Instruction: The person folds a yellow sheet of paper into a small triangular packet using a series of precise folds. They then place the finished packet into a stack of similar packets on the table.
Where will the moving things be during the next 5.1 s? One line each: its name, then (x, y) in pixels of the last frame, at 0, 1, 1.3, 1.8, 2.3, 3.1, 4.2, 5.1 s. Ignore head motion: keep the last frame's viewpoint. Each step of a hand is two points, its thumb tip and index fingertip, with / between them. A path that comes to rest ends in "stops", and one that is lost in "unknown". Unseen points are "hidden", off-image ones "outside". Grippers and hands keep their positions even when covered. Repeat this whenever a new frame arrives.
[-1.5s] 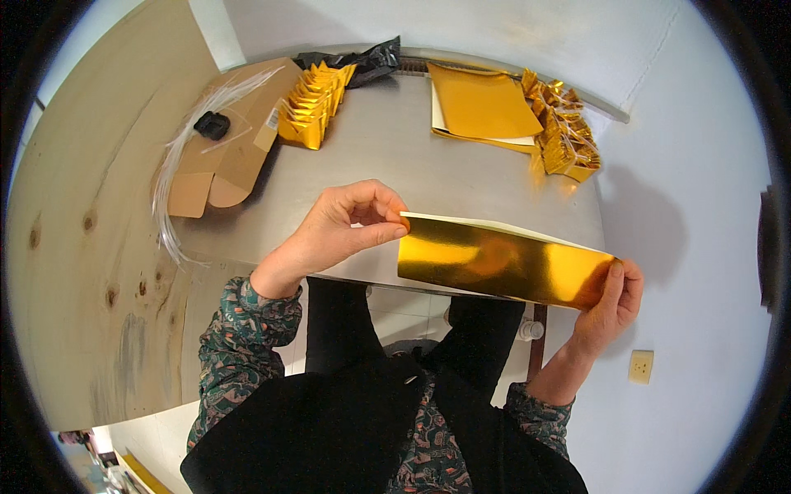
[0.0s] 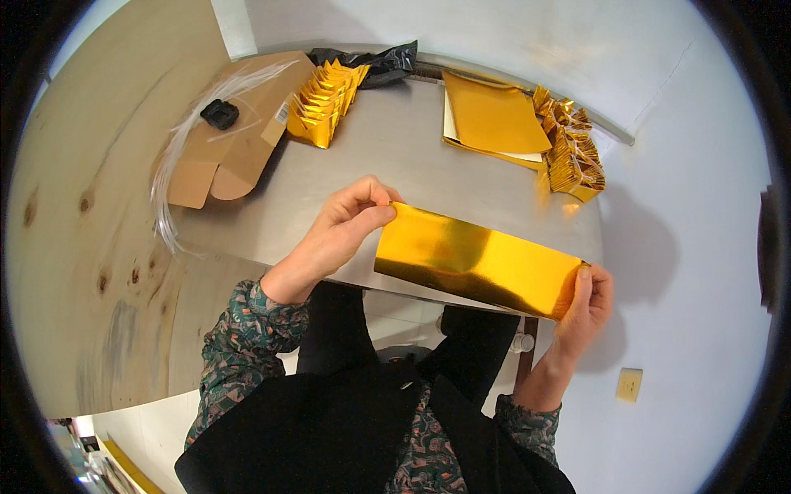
gold foil paper sheet: (482, 261) (455, 240) (459, 244) (460, 241) (462, 246) (461, 250) (453, 231) (467, 233)
left hand: (391, 209)/(386, 216) (393, 202)/(394, 197) (427, 221)/(454, 208) (435, 222)/(456, 222) (453, 237)/(453, 229) (450, 263)/(454, 225) (446, 242)/(457, 214) (458, 265)/(457, 206)
right hand: (585, 271)/(581, 270) (522, 232)/(526, 235) (524, 234)/(530, 238) (521, 231)/(531, 226) (520, 232)/(528, 232) (520, 231)/(530, 229) (440, 206)/(448, 185) (499, 272)/(544, 222)

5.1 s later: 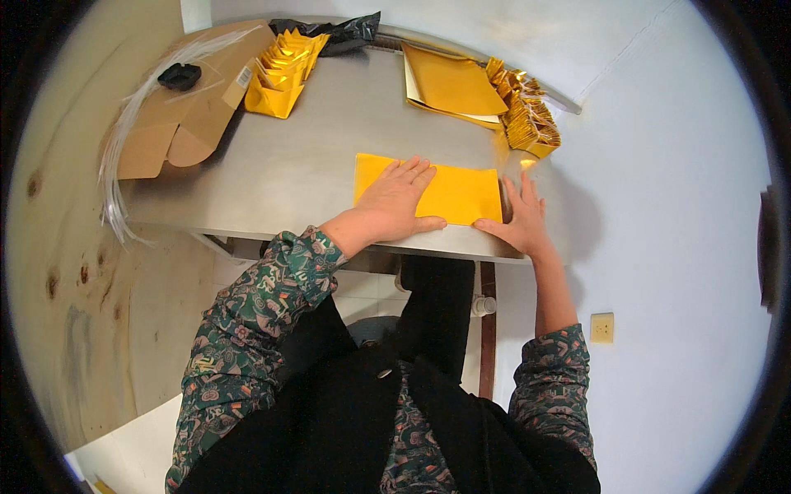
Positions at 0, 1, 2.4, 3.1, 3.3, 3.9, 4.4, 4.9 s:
gold foil paper sheet: (439, 193) (444, 192) (420, 185) (430, 214) (437, 222) (425, 195) (428, 198) (432, 199)
left hand: (440, 223)/(429, 167) (454, 219)/(441, 169) (357, 209)/(350, 140) (360, 246)/(377, 215) (371, 230)/(379, 214) (375, 176)/(390, 158) (377, 216)/(393, 177) (377, 222)/(395, 178)
right hand: (474, 227)/(505, 177) (459, 189)/(464, 161) (442, 184)/(457, 155) (469, 256)/(467, 219) (494, 245)/(490, 226) (484, 193)/(487, 166) (488, 197)/(487, 180) (490, 201)/(488, 180)

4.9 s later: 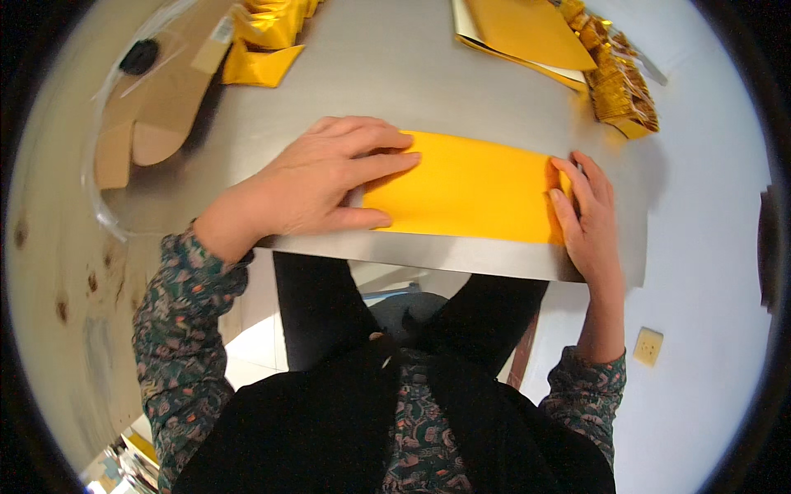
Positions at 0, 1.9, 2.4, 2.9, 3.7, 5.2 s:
gold foil paper sheet: (470, 186) (494, 200) (505, 185) (503, 184) (502, 184) (485, 172)
left hand: (379, 218)/(412, 154) (412, 251)/(425, 218) (414, 223)/(423, 189) (417, 223)/(412, 206) (417, 222)/(410, 211) (411, 216)/(399, 208)
right hand: (557, 196)/(559, 165) (478, 257)/(485, 246) (487, 226)/(492, 226) (489, 224)/(489, 222) (487, 217)/(487, 222) (489, 190)/(494, 188)

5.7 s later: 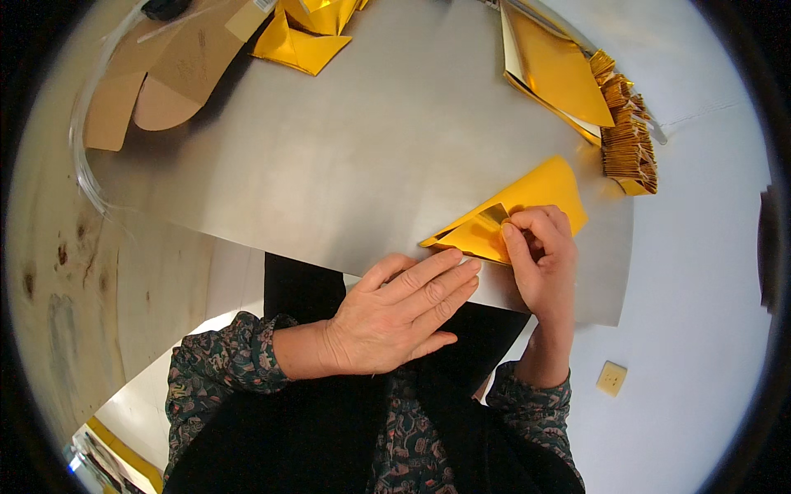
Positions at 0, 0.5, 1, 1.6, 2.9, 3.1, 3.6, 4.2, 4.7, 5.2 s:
gold foil paper sheet: (504, 212) (503, 215) (505, 214) (516, 206) (530, 192) (525, 193) (539, 212) (531, 215) (528, 219) (529, 222)
left hand: (442, 338)/(470, 281) (450, 345)/(466, 278) (451, 346)/(463, 279) (436, 350)/(455, 281) (449, 276)/(464, 236) (433, 262)/(456, 236) (432, 261)/(451, 242) (422, 267)/(456, 234) (423, 273)/(474, 244) (411, 266)/(459, 241)
right hand: (506, 229)/(511, 227) (512, 229)/(516, 226) (512, 233)/(518, 229) (504, 231)/(513, 232) (494, 217)/(511, 220) (492, 215)/(508, 218) (476, 260)/(485, 226) (445, 297)/(476, 241) (470, 309)/(497, 260) (474, 309)/(501, 262)

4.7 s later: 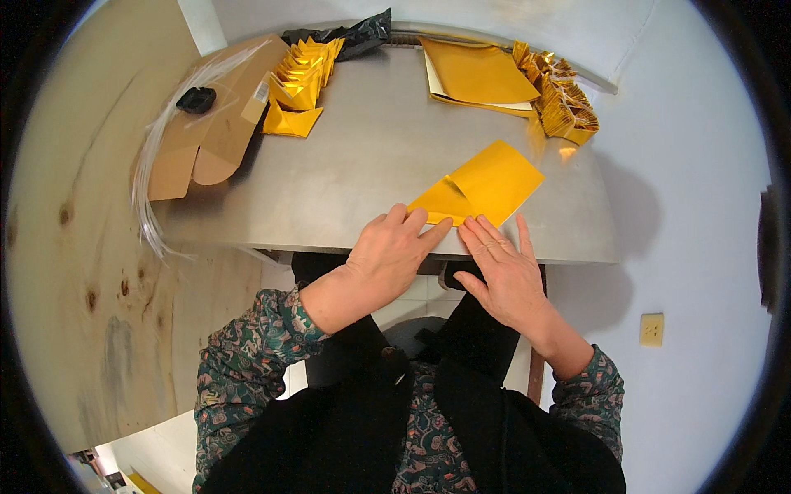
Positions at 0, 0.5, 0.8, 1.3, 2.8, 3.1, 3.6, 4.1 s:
gold foil paper sheet: (477, 188) (478, 190) (475, 190) (472, 174) (431, 198) (431, 198) (425, 201) (447, 211)
left hand: (411, 254)/(442, 220) (400, 249)/(428, 220) (390, 254)/(398, 218) (413, 273)/(420, 234) (422, 275)/(445, 236) (425, 274)/(449, 233) (411, 269)/(429, 240) (436, 229)/(443, 207)
right hand: (459, 275)/(465, 228) (464, 276)/(470, 228) (460, 277)/(470, 227) (475, 217)/(478, 208) (445, 268)/(445, 196) (445, 268)/(445, 193) (445, 263)/(440, 202) (449, 262)/(444, 209)

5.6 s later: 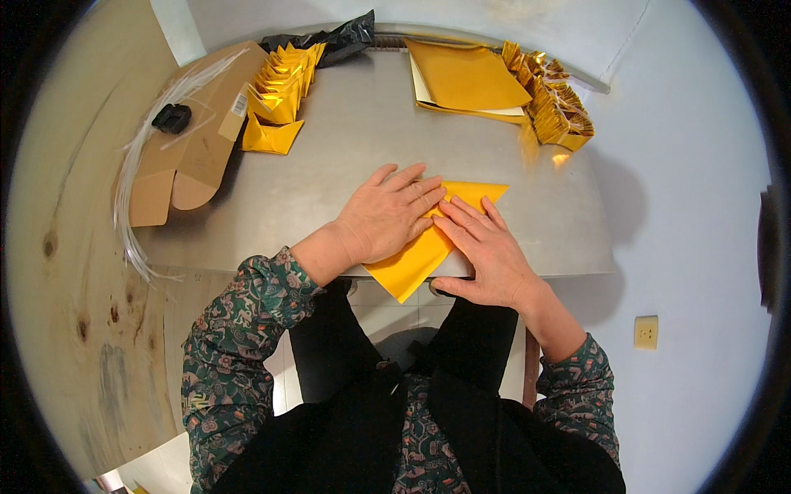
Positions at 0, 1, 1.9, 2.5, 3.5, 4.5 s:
gold foil paper sheet: (429, 236) (421, 231) (427, 217) (426, 238) (425, 222) (429, 227)
left hand: (427, 221)/(439, 189) (370, 281)/(374, 254) (372, 268)/(370, 244) (381, 280)/(382, 261) (380, 250)/(369, 240) (409, 315)/(413, 276)
right hand: (436, 282)/(438, 217) (446, 278)/(442, 220) (457, 241)/(459, 234) (459, 266)/(455, 250) (439, 238)/(449, 239) (445, 244)/(454, 241)

